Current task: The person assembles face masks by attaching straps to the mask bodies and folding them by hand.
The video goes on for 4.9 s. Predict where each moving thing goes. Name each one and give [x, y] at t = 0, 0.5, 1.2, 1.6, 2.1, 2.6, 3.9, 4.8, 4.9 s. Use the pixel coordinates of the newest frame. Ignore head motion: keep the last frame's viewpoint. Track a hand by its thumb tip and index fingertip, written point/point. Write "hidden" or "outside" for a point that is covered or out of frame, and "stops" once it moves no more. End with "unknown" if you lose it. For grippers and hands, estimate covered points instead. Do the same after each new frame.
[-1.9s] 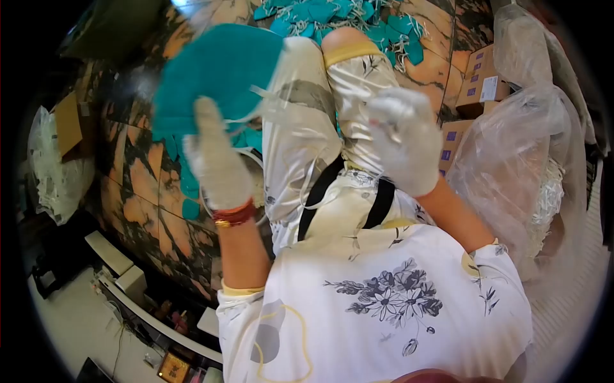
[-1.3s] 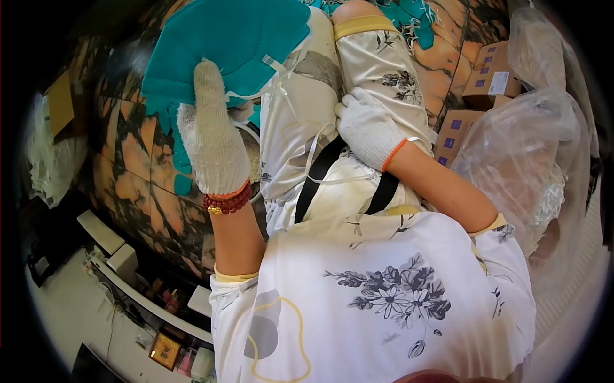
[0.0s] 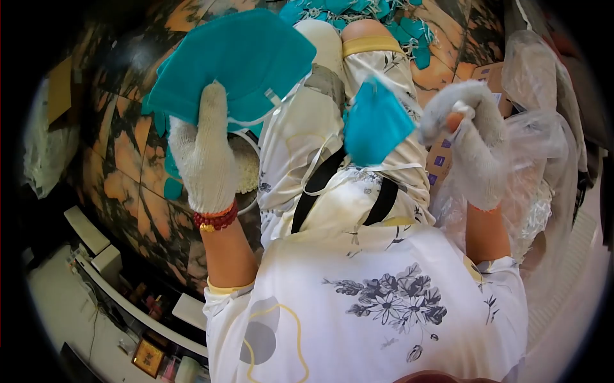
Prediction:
stack of teal face masks: [233, 67] [243, 71] [349, 65] [457, 55] [404, 41] [362, 22] [370, 17] [467, 17] [482, 22]
single teal face mask: [376, 123] [347, 161] [371, 78] hidden hidden hidden hidden hidden hidden
left hand: [209, 85]/[210, 71] [225, 89]/[228, 78] [351, 101]/[350, 64] [275, 91]/[281, 76] [388, 49]/[377, 15] [298, 2]/outside [307, 3]/[343, 5] [346, 97]/[364, 108] [335, 93]/[357, 110]
right hand: [452, 116]/[442, 109] [364, 199]/[362, 150] [394, 80]/[389, 65] [486, 32]/outside [451, 35]/outside [368, 71]/[370, 24] [381, 70]/[379, 20] [482, 24]/[467, 22] [489, 33]/[476, 33]

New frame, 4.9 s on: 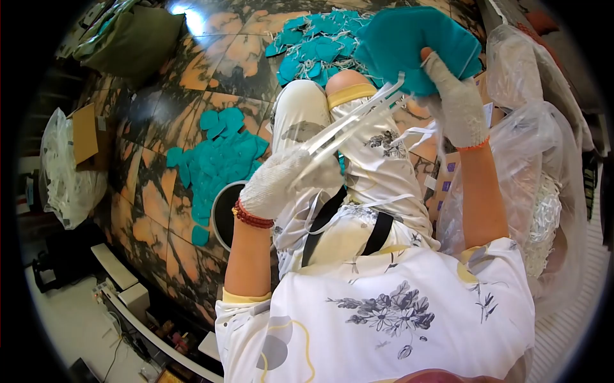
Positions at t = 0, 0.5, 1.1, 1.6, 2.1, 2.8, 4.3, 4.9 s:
stack of teal face masks: [419, 48] [428, 50] [448, 45] [480, 72] [386, 232] [454, 70] [399, 262] [370, 145]
left hand: [307, 150]/[330, 159] [320, 147]/[334, 158] [369, 151]/[384, 149] [359, 195]/[363, 201] [342, 210]/[345, 209] [251, 223]/[251, 216] [343, 260]/[345, 251] [254, 219]/[244, 198]
right hand: [425, 56]/[419, 60] [445, 54]/[430, 70] [472, 54]/[457, 77] [474, 75]/[458, 82] [372, 227]/[356, 209] [473, 77]/[431, 75] [378, 247]/[350, 239] [369, 150]/[358, 127]

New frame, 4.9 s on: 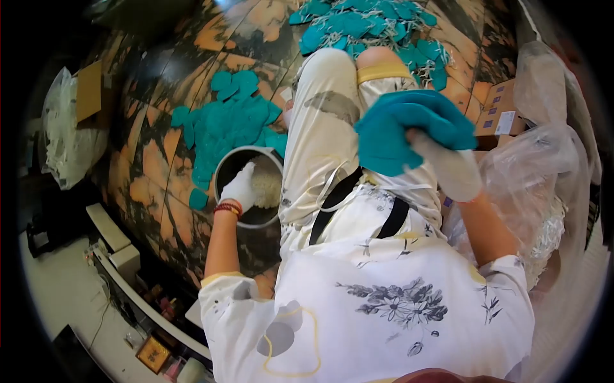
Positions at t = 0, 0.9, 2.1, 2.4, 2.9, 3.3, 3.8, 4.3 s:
stack of teal face masks: [411, 127] [338, 102] [338, 176] [356, 248] [315, 197] [313, 192] [244, 175] [319, 162]
bundle of white elastic straps: hidden hidden [378, 146] [403, 212] [373, 169] [352, 143] [358, 129] [362, 117]
left hand: [260, 188]/[251, 164] [320, 83]/[324, 81] [348, 167]/[342, 124] [369, 253]/[357, 221] [316, 195]/[317, 166] [311, 191]/[306, 159] [239, 150]/[246, 148] [352, 151]/[358, 131]
right hand: [409, 133]/[401, 107] [374, 122]/[365, 94] [397, 152]/[398, 145] [450, 260]/[441, 258] [411, 133]/[384, 115] [368, 166]/[356, 171] [491, 155]/[475, 176] [349, 155]/[342, 128]

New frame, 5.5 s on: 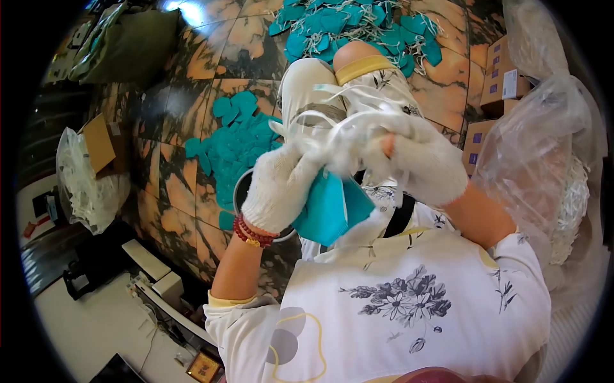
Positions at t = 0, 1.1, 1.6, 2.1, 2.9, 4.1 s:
stack of teal face masks: [331, 206] [332, 236] [340, 298] [210, 258] hidden hidden
bundle of white elastic straps: [350, 124] [344, 150] [433, 249] [542, 217] [600, 207] [481, 174]
left hand: [326, 154]/[320, 161] [332, 223]/[322, 205] [345, 293]/[339, 281] [175, 247]/[192, 243] [240, 164]/[243, 163] [426, 205]/[432, 205]
right hand: [378, 152]/[353, 151] [341, 174]/[334, 179] [413, 291]/[398, 266] [569, 186]/[552, 170] [600, 212]/[604, 206] [506, 169]/[497, 159]

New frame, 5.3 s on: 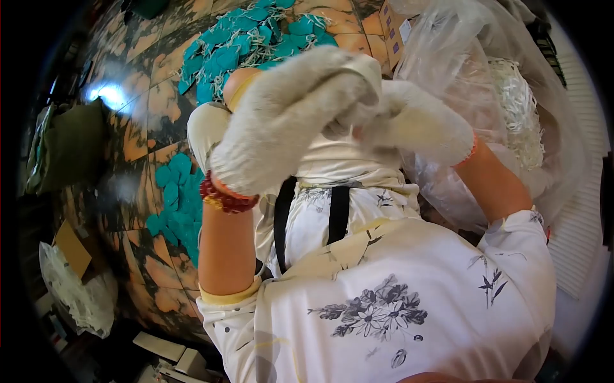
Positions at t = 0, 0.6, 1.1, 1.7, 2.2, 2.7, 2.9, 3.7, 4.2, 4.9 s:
bundle of white elastic straps: [366, 81] [565, 113] hidden hidden hidden hidden hidden hidden hidden hidden
bunch of teal masks with white straps: hidden hidden hidden hidden [282, 153] [282, 153] [281, 152] [281, 156] [267, 148] [287, 181]
large clear plastic bag of straps: [489, 110] [489, 116] [419, 15] stops
left hand: [352, 86]/[370, 80] [256, 99]/[265, 104] [240, 113]/[247, 117] [230, 117]/[237, 120] [202, 83]/[211, 84] [175, 91]/[179, 93] [185, 99]/[182, 100] [187, 130]/[186, 121] [185, 137]/[185, 127] [185, 142]/[179, 130]
right hand: [359, 136]/[339, 124] [565, 102]/[568, 93] [501, 87]/[497, 74] [538, 129]/[541, 119] [522, 22]/[521, 16] [276, 140]/[283, 132] [289, 149]/[299, 127] [285, 156]/[297, 142] [264, 145]/[268, 139] [289, 175]/[287, 176]

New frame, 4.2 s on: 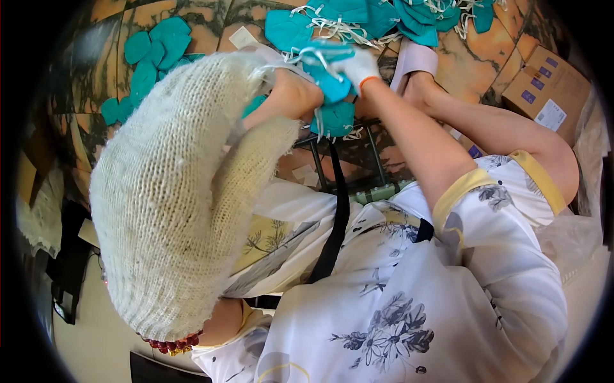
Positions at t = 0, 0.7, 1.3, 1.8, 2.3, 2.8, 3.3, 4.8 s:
bunch of teal masks with white straps: [326, 69] [327, 125] [330, 114] [331, 77] [292, 41] [341, 12] [378, 7] outside
left hand: [245, 134]/[250, 85] [267, 215]/[238, 137] [286, 212]/[256, 127] [278, 216]/[253, 134] [284, 127]/[274, 47] [343, 173]/[348, 94] [376, 153]/[389, 87] [422, 113]/[419, 69]
right hand: [330, 70]/[336, 59] [337, 127]/[333, 125] [338, 106]/[337, 104] [350, 74]/[328, 61] [302, 27]/[300, 16] [354, 19]/outside [396, 21]/[414, 9] outside

